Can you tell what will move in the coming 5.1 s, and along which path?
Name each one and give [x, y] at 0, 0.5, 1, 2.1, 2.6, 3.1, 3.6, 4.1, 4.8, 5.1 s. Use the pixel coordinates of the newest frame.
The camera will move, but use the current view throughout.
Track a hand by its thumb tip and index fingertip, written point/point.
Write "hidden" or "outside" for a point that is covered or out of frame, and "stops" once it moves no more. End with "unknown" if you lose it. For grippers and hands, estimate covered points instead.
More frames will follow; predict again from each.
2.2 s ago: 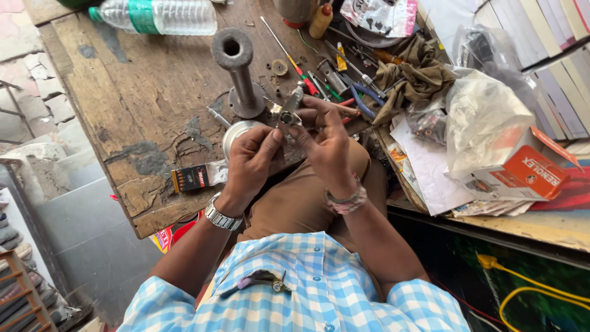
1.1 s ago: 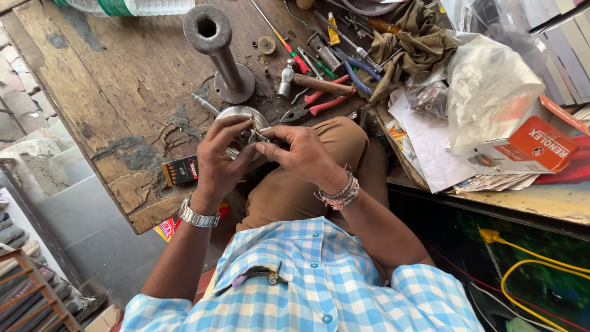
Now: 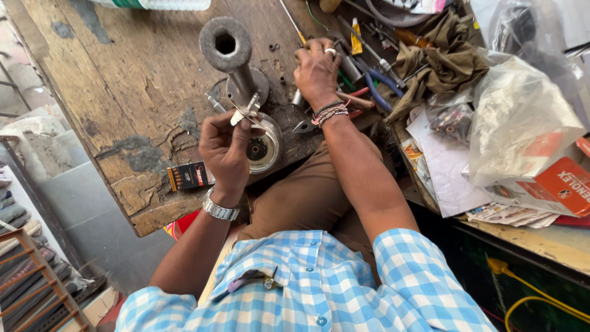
metal mixer blade with shaft: [246, 113] [244, 105] [248, 106] [251, 102] [262, 104] [268, 110] [272, 115] [268, 110] [262, 99] [264, 101]
yellowish oil bottle with red nozzle: [330, 5] [330, 5] [330, 5] [330, 5] [330, 5] [330, 5] [330, 5] outside [330, 64] [317, 85]
left hand: [243, 122]/[240, 117] [239, 115]/[234, 109] [244, 116]/[238, 108] [243, 112]/[239, 96] [256, 116]/[256, 99] [264, 120]/[263, 101] [271, 123]/[268, 106] [264, 121]/[258, 107] [257, 109]/[255, 90] [260, 111]/[257, 90]
right hand: [298, 70]/[296, 58] [276, 44]/[277, 39] [283, 47]/[285, 38] [279, 44]/[280, 36] [282, 98]/[280, 86] [287, 115]/[283, 100] [280, 121]/[286, 92] [322, 3]/outside [341, 69]/[333, 50] [323, 113]/[314, 75]

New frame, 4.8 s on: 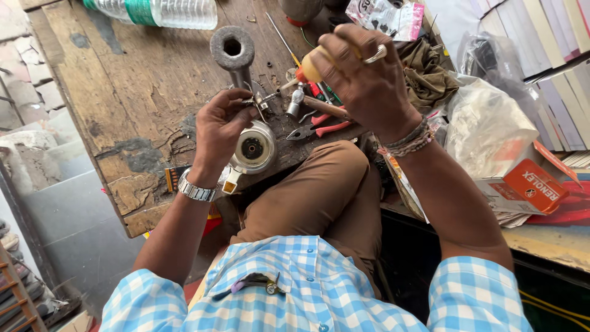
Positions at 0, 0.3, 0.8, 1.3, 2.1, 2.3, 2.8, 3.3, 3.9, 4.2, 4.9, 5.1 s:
metal mixer blade with shaft: [258, 101] [260, 103] [258, 101] [257, 102] [260, 98] [260, 99] [239, 112] [226, 110] [298, 144] [298, 142] hidden hidden
steel mixer jar with cream handle: [253, 148] [253, 148] [253, 148] [253, 148] [253, 148] [253, 148] [253, 148] [243, 147] [296, 138] [287, 137] [233, 163] [232, 161]
yellowish oil bottle with red nozzle: [318, 65] [307, 77] [307, 78] [312, 73] [308, 78] [312, 79] [358, 70] [350, 75] stops
left hand: [253, 111]/[252, 94] [256, 112]/[254, 93] [251, 109]/[249, 91] [252, 109]/[249, 90] [254, 105]/[251, 87] [254, 106]/[251, 89] [233, 119]/[230, 105] [221, 119]/[217, 104] [288, 147]/[292, 143] [286, 146]/[287, 141] [229, 154]/[244, 152] [220, 154]/[235, 154]
right hand: [328, 74]/[321, 55] [313, 110]/[305, 73] [308, 84]/[304, 70] [318, 81]/[309, 65] [306, 88]/[302, 69] [315, 87]/[309, 71] [350, 75]/[361, 54] [235, 171]/[236, 136] [319, 129]/[302, 120] [312, 131]/[300, 116] [265, 154]/[268, 125] [270, 155]/[260, 124]

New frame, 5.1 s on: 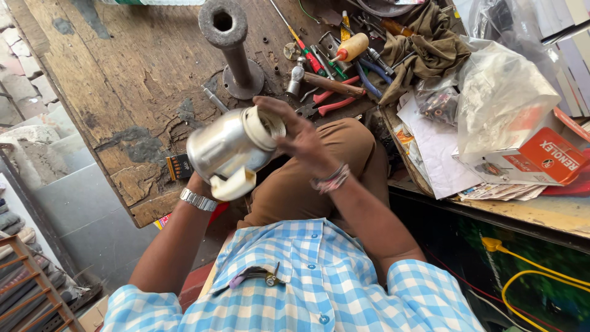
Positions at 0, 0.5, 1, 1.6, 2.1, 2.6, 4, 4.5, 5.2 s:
steel mixer jar with cream handle: [234, 146] [241, 146] [241, 135] [248, 138] [247, 143] [239, 140] [237, 143] [227, 154] [256, 137]
left hand: [221, 140]/[237, 138] [263, 138]/[262, 114] [233, 114]/[250, 106] [244, 115]/[263, 107] [243, 117]/[263, 112] [232, 114]/[253, 106] [237, 116]/[250, 106] [224, 126]/[241, 117] [251, 110]/[270, 106]
right hand: [272, 138]/[259, 105] [256, 29]/[244, 19] [275, 74]/[271, 65] [284, 131]/[274, 125] [285, 137]/[283, 140] [288, 52]/[288, 45] [274, 60]/[271, 54] [275, 55]/[277, 51] [285, 129]/[285, 119]

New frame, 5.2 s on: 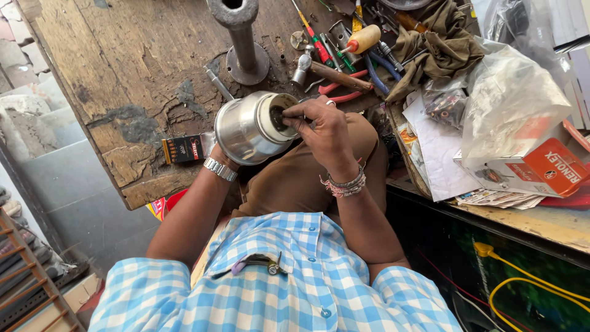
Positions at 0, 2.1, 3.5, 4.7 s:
steel mixer jar with cream handle: [254, 127] [229, 136] [196, 113] hidden
left hand: [251, 99]/[272, 96] [217, 107]/[235, 98] [171, 86]/[191, 72] unknown

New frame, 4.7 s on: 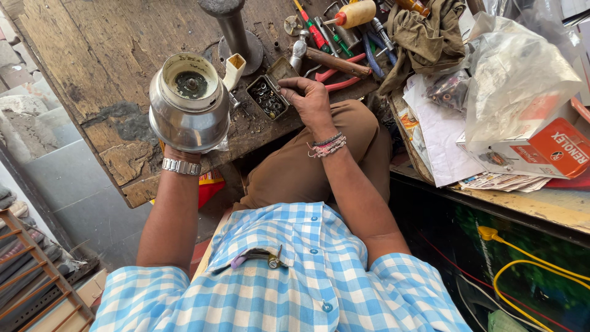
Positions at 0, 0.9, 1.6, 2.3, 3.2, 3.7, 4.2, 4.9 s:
steel mixer jar with cream handle: hidden hidden hidden hidden hidden [209, 112] [250, 113] [253, 115]
right hand: [278, 88]/[276, 80] [279, 99]/[275, 95] [275, 105]/[274, 102] [272, 98]/[270, 92] [273, 100]/[273, 94] [286, 88]/[288, 81] [277, 103]/[273, 92] [300, 78]/[296, 62]

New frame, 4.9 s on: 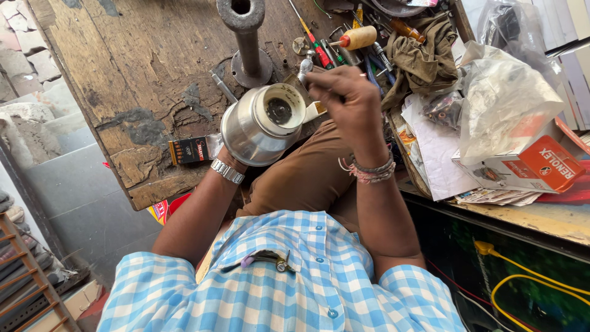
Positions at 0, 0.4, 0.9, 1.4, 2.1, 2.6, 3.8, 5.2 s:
steel mixer jar with cream handle: [261, 125] [255, 122] [217, 123] [225, 129] [261, 123] [262, 117] [261, 123] hidden
small round brownish coupler: [301, 45] [301, 45] [301, 45] [286, 36] [300, 103] [309, 103] [298, 101] [303, 94]
left hand: [264, 102]/[281, 95] [257, 106]/[268, 91] [199, 100]/[220, 87] [213, 103]/[237, 95] [259, 101]/[279, 93] [259, 102]/[278, 93] [261, 99]/[283, 91] unknown
right hand: [309, 91]/[306, 76] [320, 86]/[322, 81] [303, 54]/[303, 48] [286, 35]/[290, 33] [310, 109]/[304, 92] [312, 108]/[313, 100] [310, 106]/[300, 106] [324, 78]/[321, 70]

